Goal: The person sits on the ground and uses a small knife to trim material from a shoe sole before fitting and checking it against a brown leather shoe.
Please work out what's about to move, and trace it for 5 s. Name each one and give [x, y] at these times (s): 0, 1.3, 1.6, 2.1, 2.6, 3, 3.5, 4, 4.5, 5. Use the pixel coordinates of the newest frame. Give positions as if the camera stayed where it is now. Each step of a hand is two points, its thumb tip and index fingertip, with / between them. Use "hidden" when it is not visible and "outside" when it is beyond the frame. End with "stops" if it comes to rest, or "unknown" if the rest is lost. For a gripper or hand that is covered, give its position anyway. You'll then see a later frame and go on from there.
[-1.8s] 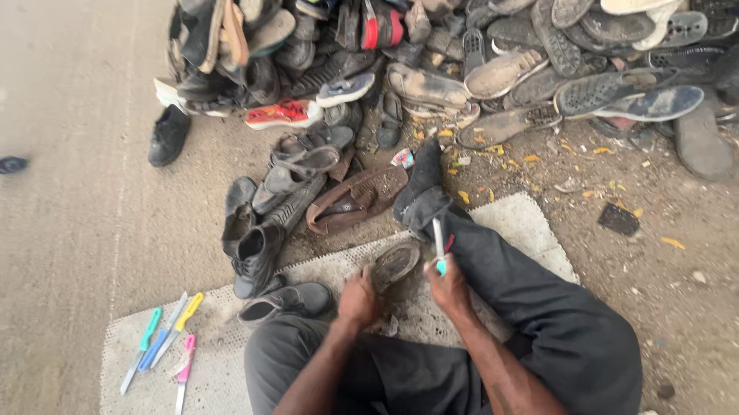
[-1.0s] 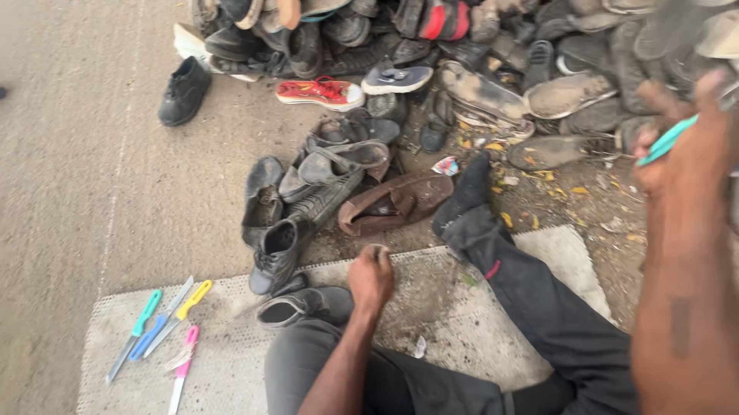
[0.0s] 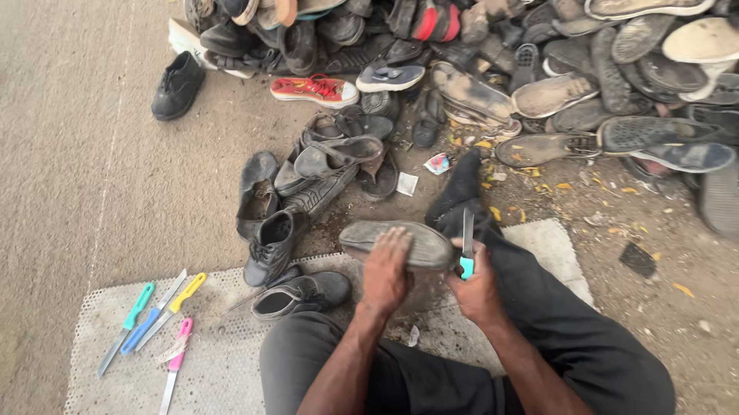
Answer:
teal-handled knife: [466, 256] [447, 311] stops
brown leather loafer: [398, 246] [372, 283] [369, 271] [371, 270] [424, 304] [399, 283] [403, 282] [407, 276] stops
black-handled screwdriver: hidden hidden hidden hidden hidden hidden hidden hidden [421, 310] [434, 330]
left hand: [409, 265]/[411, 230] [381, 293]/[381, 239] [367, 257]/[358, 232] [341, 250]/[332, 228] [386, 305]/[388, 261] [258, 306]/[248, 295] [235, 316]/[232, 307] [263, 320]/[281, 300] [384, 276]/[366, 271] [390, 265]/[419, 275]
right hand: [448, 276]/[460, 251] [364, 300]/[380, 255] [367, 306]/[376, 245] [411, 311]/[417, 277] [419, 316]/[423, 290] [411, 306]/[402, 297] [420, 311]/[406, 295] [398, 345]/[403, 302] [415, 328]/[433, 325] [424, 310]/[429, 307]

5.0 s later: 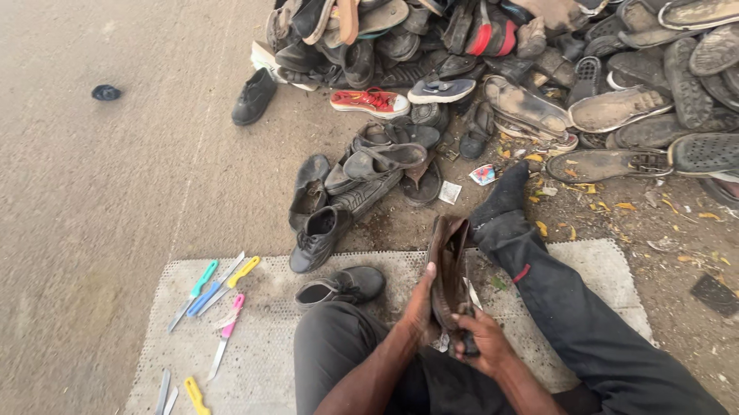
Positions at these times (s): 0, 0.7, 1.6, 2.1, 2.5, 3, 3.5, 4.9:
brown leather loafer: [448, 277] [393, 236] [409, 240] [412, 241] [398, 225] [399, 225] [403, 224] [450, 248]
black-handled screwdriver: [466, 334] [447, 328] [448, 336] [430, 343] [422, 333] [440, 325] [434, 327] [483, 285]
left hand: [426, 263]/[455, 278] [372, 237]/[412, 241] [394, 242]/[424, 253] [393, 244]/[421, 251] [387, 245]/[413, 246] [377, 238]/[415, 235] [387, 242]/[417, 242] [456, 262]/[453, 232]
right hand: [458, 313]/[463, 311] [457, 350]/[454, 328] [452, 350]/[450, 331] [434, 356]/[435, 336] [424, 349]/[422, 334] [449, 341]/[447, 324] [436, 343]/[438, 328] [462, 270]/[470, 283]

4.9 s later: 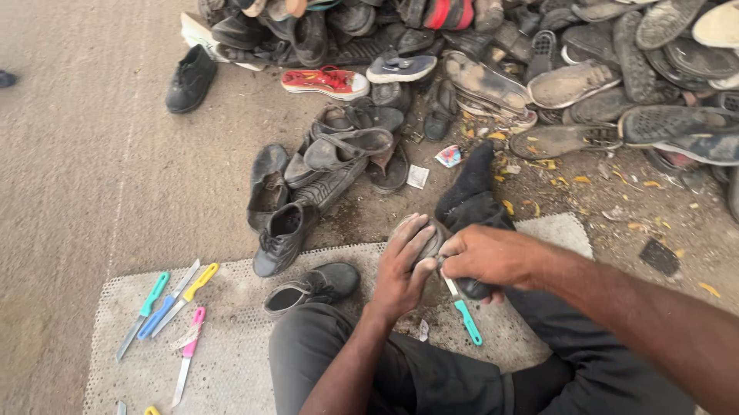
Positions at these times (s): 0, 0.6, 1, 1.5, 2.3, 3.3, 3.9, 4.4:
brown leather loafer: [428, 244] [378, 218] [383, 213] [347, 212] [372, 230] [345, 274] [349, 305] [401, 300]
black ribbed rubber sole: hidden hidden hidden hidden hidden [325, 223] [313, 237] [333, 238]
black-handled screwdriver: [464, 280] [405, 257] [418, 238] [364, 233] [434, 312] [443, 310] stops
left hand: [436, 259]/[430, 227] [381, 211]/[381, 206] [399, 232]/[393, 204] [336, 194]/[339, 203] [310, 193]/[325, 207] [285, 190]/[290, 202] [275, 183]/[278, 200] [283, 179]/[284, 201]
right hand: [443, 268]/[452, 281] [400, 264]/[396, 231] [419, 254]/[421, 226] [367, 239]/[362, 228] [425, 330]/[434, 304] [329, 297]/[353, 307] [370, 331]/[380, 332] [441, 322]/[456, 289]

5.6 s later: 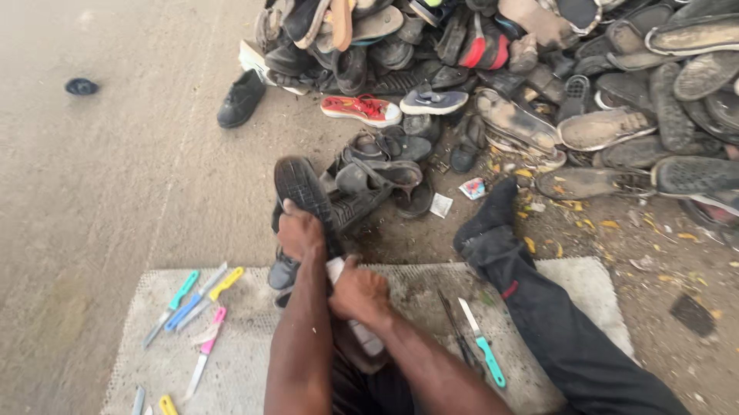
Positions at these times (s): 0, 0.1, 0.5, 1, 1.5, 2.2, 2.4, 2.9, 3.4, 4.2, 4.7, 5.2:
brown leather loafer: [358, 323] [353, 327] [359, 332] [363, 338] [435, 368] hidden hidden hidden hidden hidden hidden hidden
black ribbed rubber sole: [305, 205] [308, 208] [310, 216] [314, 223] [291, 199] [404, 281] [441, 327] [531, 401] hidden hidden hidden hidden
black-handled screwdriver: [462, 341] [462, 341] [462, 341] [462, 341] [462, 341] [462, 341] [462, 341] [462, 341] [462, 341] [457, 345] [493, 319] [500, 330]
small dusty black shoe: [299, 311] [299, 311] [299, 311] [299, 311] [299, 311] [299, 311] [299, 311] [299, 311] [324, 311] [410, 275] [403, 270] [426, 277]
left hand: [288, 206]/[300, 225] [287, 205]/[296, 224] [293, 209]/[300, 230] [297, 210]/[304, 230] [278, 196]/[283, 214] [374, 258]/[391, 269] [434, 298]/[434, 314] [395, 275]/[397, 285] [315, 320]/[313, 285] [401, 302]/[382, 263] [388, 298]/[380, 293] [396, 300]/[394, 294]
right hand: [336, 298]/[360, 264] [324, 301]/[352, 265] [332, 312]/[358, 285] [352, 331]/[369, 294] [434, 393]/[433, 350] [570, 364]/[606, 332] [595, 356]/[601, 333] [567, 348]/[557, 347] [550, 344]/[555, 325] [466, 374]/[475, 353] [487, 346]/[505, 334] [481, 366]/[489, 361]

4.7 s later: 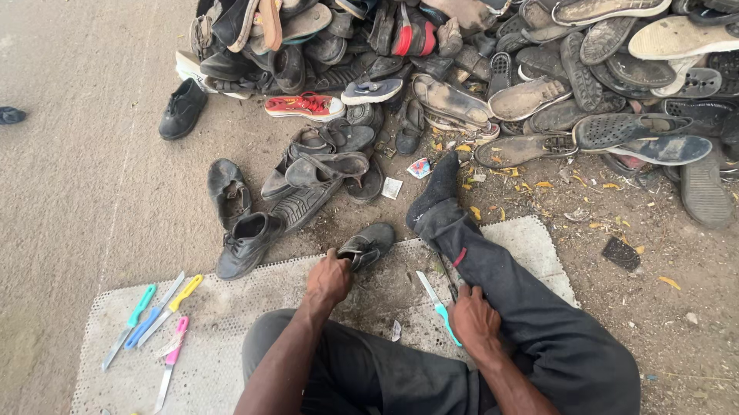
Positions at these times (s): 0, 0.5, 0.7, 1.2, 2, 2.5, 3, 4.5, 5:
teal-handled knife: [439, 308] [435, 313] [432, 319] [394, 278] [390, 279] [390, 278] [389, 285] [388, 314] [390, 319]
small dusty black shoe: [365, 248] [386, 251] [388, 251] [389, 246] [397, 248] [397, 249] [395, 251] [399, 258] [405, 257]
left hand: [353, 275]/[346, 273] [362, 277]/[359, 272] [363, 277]/[362, 271] [365, 268]/[361, 274] [371, 260]/[364, 272] [373, 270]/[370, 271] [375, 270]/[371, 269] [382, 282]/[381, 277] [383, 278]/[379, 275]
right hand: [449, 307]/[464, 294] [446, 327]/[454, 322] [439, 333]/[452, 320] [403, 293]/[403, 280] [402, 306]/[402, 285] [399, 304]/[400, 286] [395, 304]/[396, 292] [391, 325]/[385, 328] [387, 325]/[385, 332]

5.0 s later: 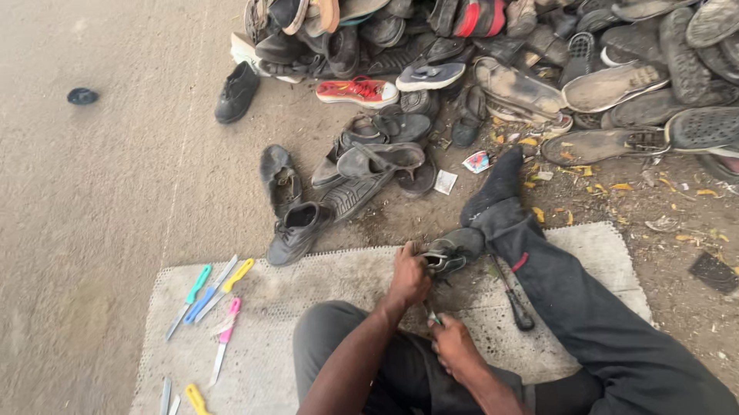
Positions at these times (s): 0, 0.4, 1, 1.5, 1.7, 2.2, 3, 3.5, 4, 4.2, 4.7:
teal-handled knife: [434, 316] [446, 307] [431, 286] [430, 289] [431, 301] [463, 296] [472, 289] [466, 298] [459, 300] [455, 298] [454, 311]
small dusty black shoe: [453, 251] [396, 240] [416, 231] [418, 227] [416, 223] [414, 229] [405, 273] [397, 272] [400, 278] [401, 275] [409, 278]
left hand: [428, 272]/[424, 269] [430, 276]/[414, 269] [433, 266]/[432, 261] [436, 260]/[434, 254] [437, 252]/[432, 246] [440, 270]/[427, 273] [452, 259]/[446, 259] [455, 260]/[446, 262] [452, 253]/[445, 254] [450, 249]/[444, 251] [438, 234]/[433, 240]
right hand: [430, 321]/[428, 328] [446, 308]/[447, 302] [425, 292]/[420, 296] [423, 294]/[423, 285] [427, 304]/[426, 309] [466, 304]/[463, 306] [473, 296]/[474, 291] [466, 304]/[465, 309] [455, 306]/[453, 306] [450, 303]/[452, 307] [451, 312]/[454, 315]

